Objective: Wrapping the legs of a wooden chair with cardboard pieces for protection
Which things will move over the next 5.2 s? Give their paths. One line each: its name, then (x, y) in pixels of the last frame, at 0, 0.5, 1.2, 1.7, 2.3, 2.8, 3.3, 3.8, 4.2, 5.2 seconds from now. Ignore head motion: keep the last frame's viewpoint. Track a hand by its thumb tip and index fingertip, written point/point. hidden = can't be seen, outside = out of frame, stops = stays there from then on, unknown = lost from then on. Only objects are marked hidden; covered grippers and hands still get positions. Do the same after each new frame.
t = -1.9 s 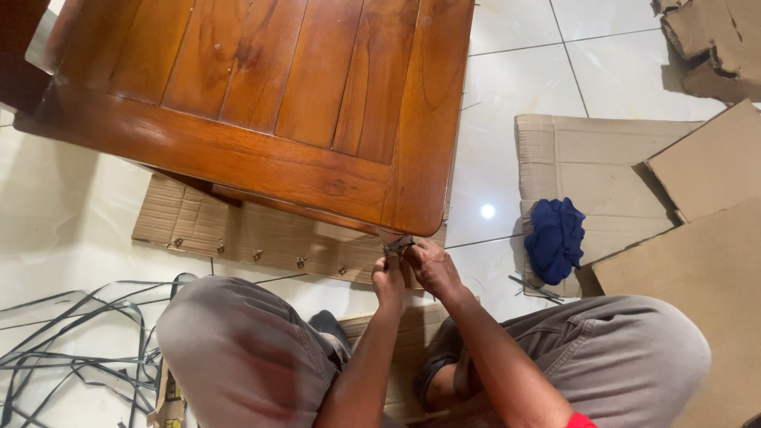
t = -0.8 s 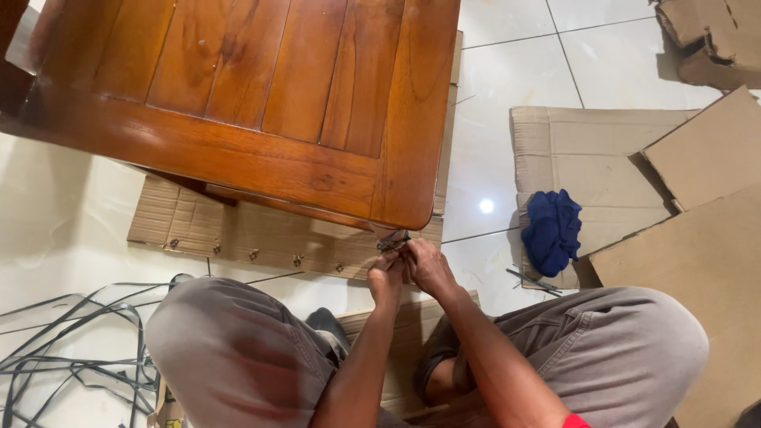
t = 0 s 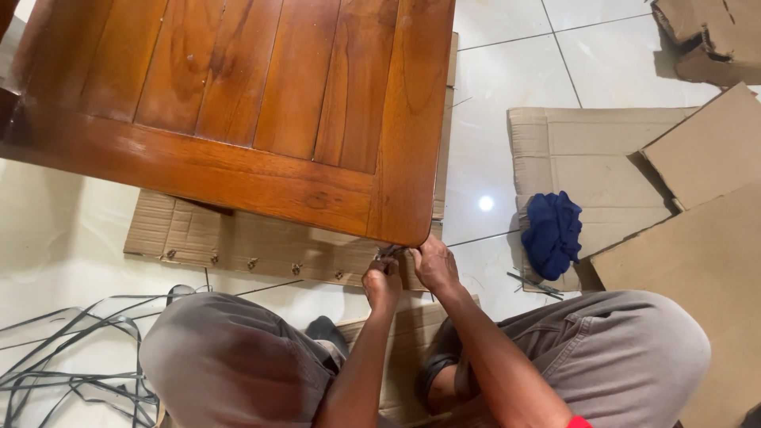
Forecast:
right hand: (412, 251)/(415, 250) (410, 252)/(412, 252) (411, 260)/(407, 260) (414, 250)/(415, 253) (411, 268)/(411, 269) (408, 260)/(406, 256) (406, 259)/(403, 255) (406, 262)/(405, 262) (406, 261)/(402, 258) (407, 259)/(404, 255)

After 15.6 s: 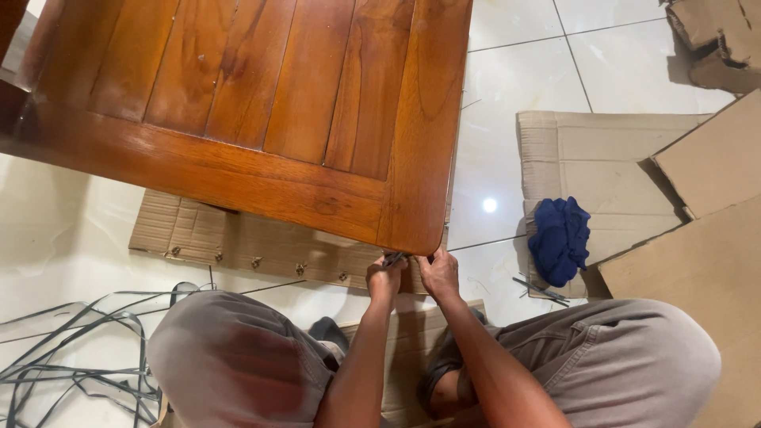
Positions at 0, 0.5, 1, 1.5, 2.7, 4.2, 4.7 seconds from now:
wooden chair: (257, 105) (257, 105) (257, 105) (257, 105) (257, 105) (247, 73) (260, 45)
left hand: (408, 265)/(403, 263) (407, 262)/(404, 260) (407, 260)/(404, 259) (410, 258)/(410, 260) (408, 260)/(406, 260) (18, 174)/(100, 163) (77, 116)/(140, 125)
right hand: (416, 255)/(423, 261) (419, 256)/(424, 256) (421, 252)/(425, 247) (414, 263)/(416, 261) (423, 263)/(425, 262) (357, 248)/(396, 213) (412, 191)/(450, 163)

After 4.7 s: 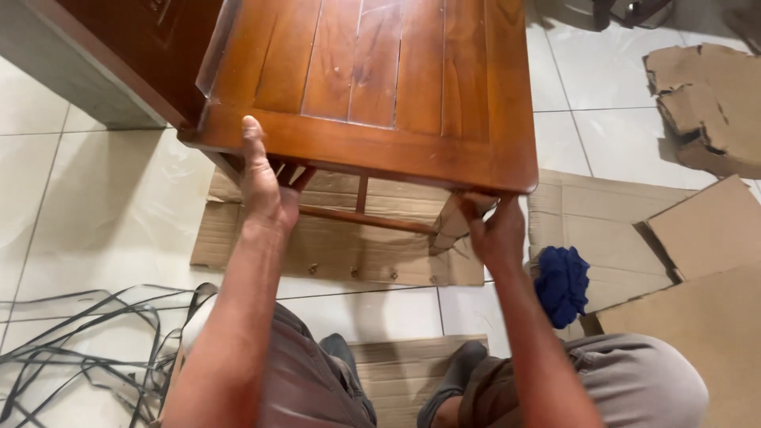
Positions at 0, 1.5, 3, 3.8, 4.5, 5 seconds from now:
wooden chair: (357, 81) (358, 84) (432, 162) stops
folded cardboard sleeve: hidden hidden (615, 419) (615, 419) (618, 420) (649, 412)
large flat cardboard sheet: (702, 333) (702, 333) (702, 333) (702, 333) (702, 333) outside
left hand: (241, 110)/(251, 126) (295, 154)/(279, 166) (645, 382)/(645, 371) (587, 406)/(587, 390) (581, 406)/(580, 392) (574, 399)/(581, 381)
right hand: (460, 206)/(492, 187) (478, 204)/(510, 176) (540, 332)/(556, 318) (568, 406)/(581, 413) (589, 415)/(589, 407) (636, 419)/(626, 406)

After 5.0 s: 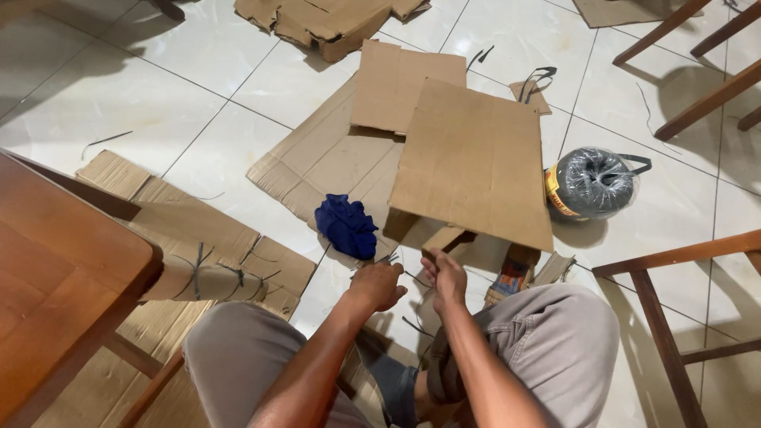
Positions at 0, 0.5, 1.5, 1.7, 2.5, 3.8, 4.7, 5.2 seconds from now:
folded cardboard sleeve: (442, 243) (401, 249) (335, 248) (325, 248) (339, 261) outside outside outside
left hand: (400, 289)/(397, 271) (411, 269)/(405, 228) (351, 229)/(321, 208) (332, 224)/(302, 212) (350, 226)/(320, 214) outside outside outside
right hand: (439, 257)/(432, 253) (422, 247)/(414, 241) (423, 246)/(411, 259) (433, 255)/(420, 263) (368, 274)/(386, 243) outside outside outside

